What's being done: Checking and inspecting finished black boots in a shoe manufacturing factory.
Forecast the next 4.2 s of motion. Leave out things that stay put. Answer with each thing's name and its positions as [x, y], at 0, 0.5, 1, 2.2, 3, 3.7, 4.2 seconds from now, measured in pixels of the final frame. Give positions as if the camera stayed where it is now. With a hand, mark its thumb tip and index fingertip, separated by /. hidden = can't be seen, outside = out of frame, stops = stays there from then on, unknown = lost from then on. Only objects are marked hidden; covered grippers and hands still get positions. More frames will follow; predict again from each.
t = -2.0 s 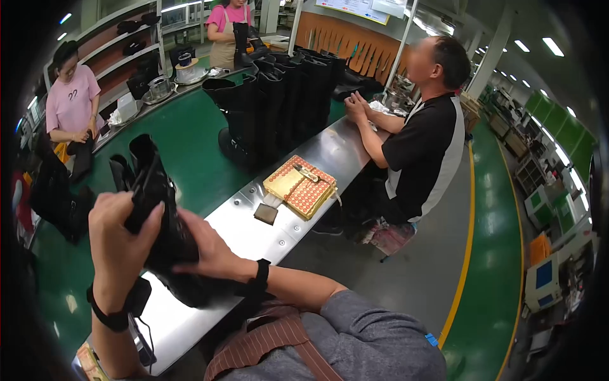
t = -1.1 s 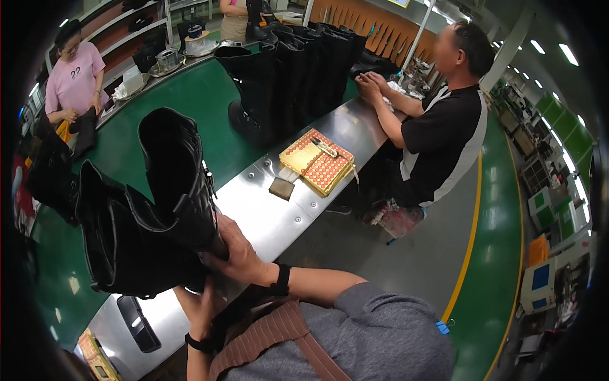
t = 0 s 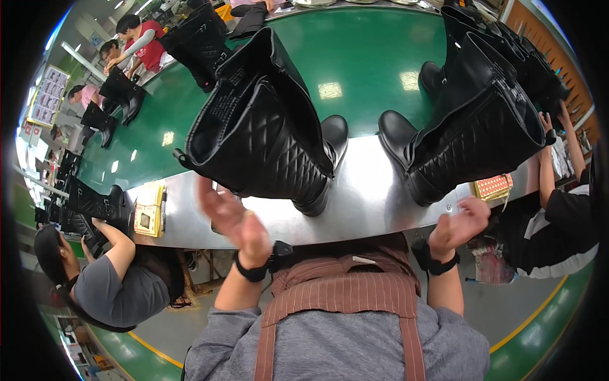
black quilted tall boot: [271, 143] [296, 128] [283, 194] [271, 140] [262, 142] [278, 146] [238, 153]
left hand: [247, 210]/[196, 176] [287, 242]/[294, 207] [236, 291]/[254, 280] [313, 198]/[294, 178] [314, 205]/[310, 192] [319, 208]/[312, 192] [298, 201]/[270, 186]
right hand: [441, 212]/[466, 199] [314, 148]/[314, 122] [339, 122]/[340, 146] [327, 186]/[330, 196] [329, 183]/[328, 198] [327, 140]/[316, 171] [433, 210]/[455, 206]

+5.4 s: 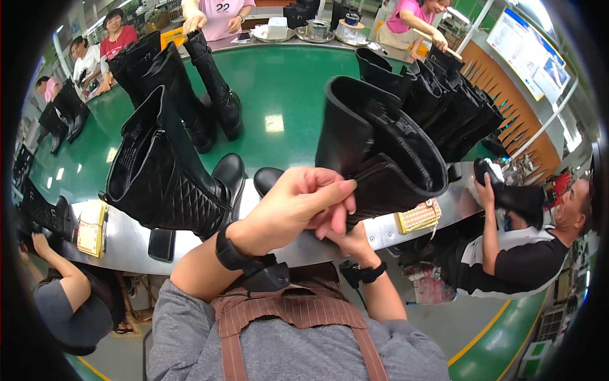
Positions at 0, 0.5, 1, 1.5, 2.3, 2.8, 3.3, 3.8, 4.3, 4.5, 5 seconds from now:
black quilted tall boot: [176, 181] [176, 181] [176, 181] [176, 181] [176, 181] [169, 184] [168, 187] [175, 206] [185, 213] [189, 212] [191, 230]
black quilted tall boot: [371, 162] [355, 164] [351, 165] [353, 165] [349, 170] [298, 156] [312, 154] [342, 199] [343, 198] [343, 198] [323, 225]
left hand: [346, 186]/[345, 212] [339, 175]/[342, 118] [336, 191]/[321, 185] [339, 181]/[339, 203] [278, 255]/[277, 252] [219, 231]/[200, 210] [218, 231]/[212, 222] [227, 237]/[234, 221] [227, 237]/[246, 223] [227, 240]/[247, 228] [247, 241]/[250, 221]
right hand: [321, 231]/[327, 212] [317, 230]/[321, 212] [316, 231]/[319, 211] [318, 231]/[322, 211] [315, 231]/[319, 211] [294, 224]/[317, 201] [293, 237]/[308, 205] [308, 236]/[301, 217] [316, 235]/[299, 224] [318, 236]/[299, 226] [282, 232]/[288, 205]

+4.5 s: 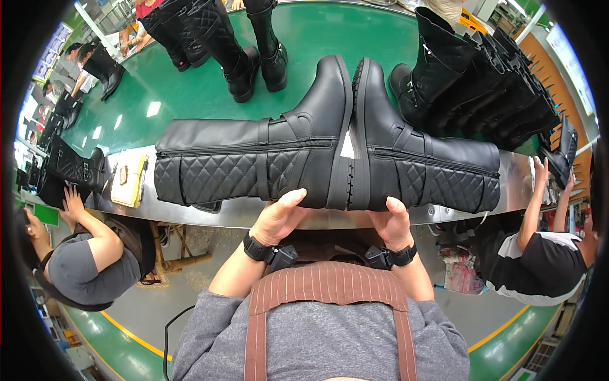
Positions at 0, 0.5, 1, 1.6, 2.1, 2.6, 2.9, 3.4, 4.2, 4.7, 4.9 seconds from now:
black quilted tall boot: [262, 157] [260, 178] [287, 182] [382, 149] [293, 83] [296, 87] [298, 79] [299, 77] [411, 140] [336, 52] [354, 43]
black quilted tall boot: [419, 164] [391, 187] [361, 191] [500, 148] [387, 78] [383, 82] [381, 75] [383, 73] [438, 192] [363, 146] [359, 148]
left hand: [296, 193]/[319, 182] [315, 196]/[320, 175] [323, 194]/[327, 154] [292, 149]/[321, 147] [262, 153]/[289, 141] [261, 154]/[285, 142] [263, 156]/[288, 142] [265, 157]/[291, 144] [315, 160]/[328, 150] [343, 157]/[301, 95] [332, 151]/[315, 110]
right hand: [390, 200]/[371, 186] [351, 191]/[361, 163] [380, 140]/[352, 142] [404, 156]/[375, 149] [404, 162]/[377, 150] [402, 160]/[378, 147] [400, 161]/[376, 146] [398, 163]/[376, 151] [392, 192]/[382, 155] [422, 179]/[461, 113] [426, 154]/[442, 88]

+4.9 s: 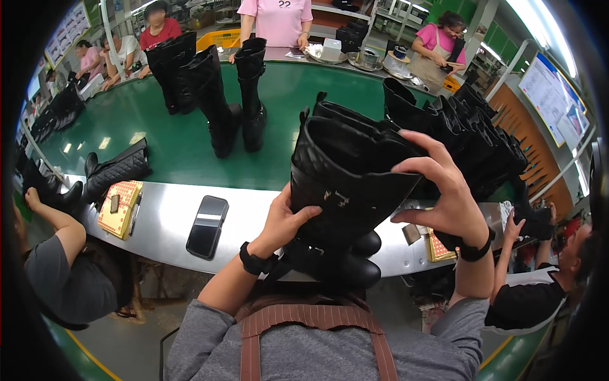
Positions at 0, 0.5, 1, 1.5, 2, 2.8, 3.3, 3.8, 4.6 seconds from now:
black quilted tall boot: [347, 122] [356, 211] [330, 75] [327, 82] [328, 80] [328, 80] [329, 84] [328, 84] [344, 117]
black quilted tall boot: [343, 210] [324, 180] [310, 72] [307, 79] [307, 74] [307, 74] [307, 77] [308, 77] [333, 75]
black quilted tall boot: [404, 110] [404, 110] [404, 110] [404, 110] [404, 110] [404, 110] [404, 110] [404, 110] [402, 140]
left hand: [321, 212]/[307, 176] [260, 182]/[257, 160] [265, 194]/[274, 195] [273, 202]/[280, 204] [268, 198]/[273, 199] [324, 145]/[308, 125] [327, 127]/[317, 98] [327, 111]/[315, 90] [437, 147]/[426, 121]
right hand: [399, 215]/[413, 165] [356, 121]/[385, 121] [332, 35]/[349, 36] [323, 51]/[332, 35] [377, 94]/[378, 76] [373, 256]/[381, 264] [370, 264]/[379, 271] [370, 265]/[379, 271] [369, 252]/[376, 261]

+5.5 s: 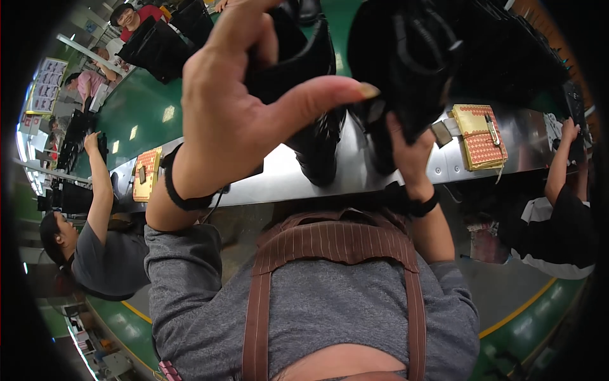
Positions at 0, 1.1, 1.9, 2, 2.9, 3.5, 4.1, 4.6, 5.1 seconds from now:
black quilted tall boot: [304, 105] [261, 153] [270, 100] [276, 105] [252, 108] [251, 104] [234, 95] [233, 97] [243, 106]
black quilted tall boot: [404, 81] [439, 97] stops
left hand: [352, 97]/outside [213, 249]/[230, 227] [305, 161]/[253, 121] [313, 163]/[285, 132] [279, 164]/[238, 134] [244, 77]/[203, 68] [235, 82]/[141, 78] [293, 154]/[271, 132] [297, 162]/[281, 154]
right hand: [385, 119]/[397, 104] [319, 101]/[315, 93] [332, 135]/[340, 125] [332, 150]/[339, 149] [288, 122]/[293, 145] [277, 117]/[284, 135] [274, 118]/[281, 136] [249, 68]/[259, 113] [409, 181]/[429, 176]

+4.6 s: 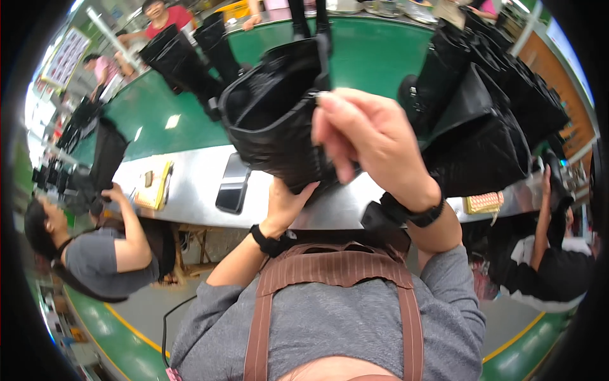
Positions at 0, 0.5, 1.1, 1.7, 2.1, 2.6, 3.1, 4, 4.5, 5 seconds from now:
black quilted tall boot: [281, 124] [291, 135] [291, 135] [291, 135] [291, 135] [290, 147] [285, 161] [276, 156] [234, 167] [251, 173]
black quilted tall boot: [471, 143] [471, 143] [442, 147] [475, 143] [461, 145] [444, 149] [429, 169] [431, 152] stops
left hand: [312, 186]/[293, 162] [323, 194]/[313, 185] [385, 188]/[381, 189] [465, 138]/[468, 162] [318, 233]/[309, 234] [324, 194]/[314, 169] [314, 171]/[328, 159] [322, 175]/[324, 159] [321, 174]/[315, 156] [330, 183]/[324, 168]
right hand: [326, 105]/[322, 146] [414, 219]/[431, 215] [397, 199]/[417, 178] [402, 203]/[412, 182] [403, 202]/[412, 184] [388, 198]/[397, 182] [408, 190]/[391, 175] [370, 203]/[379, 174] [331, 180]/[337, 153] [342, 192]/[344, 171]

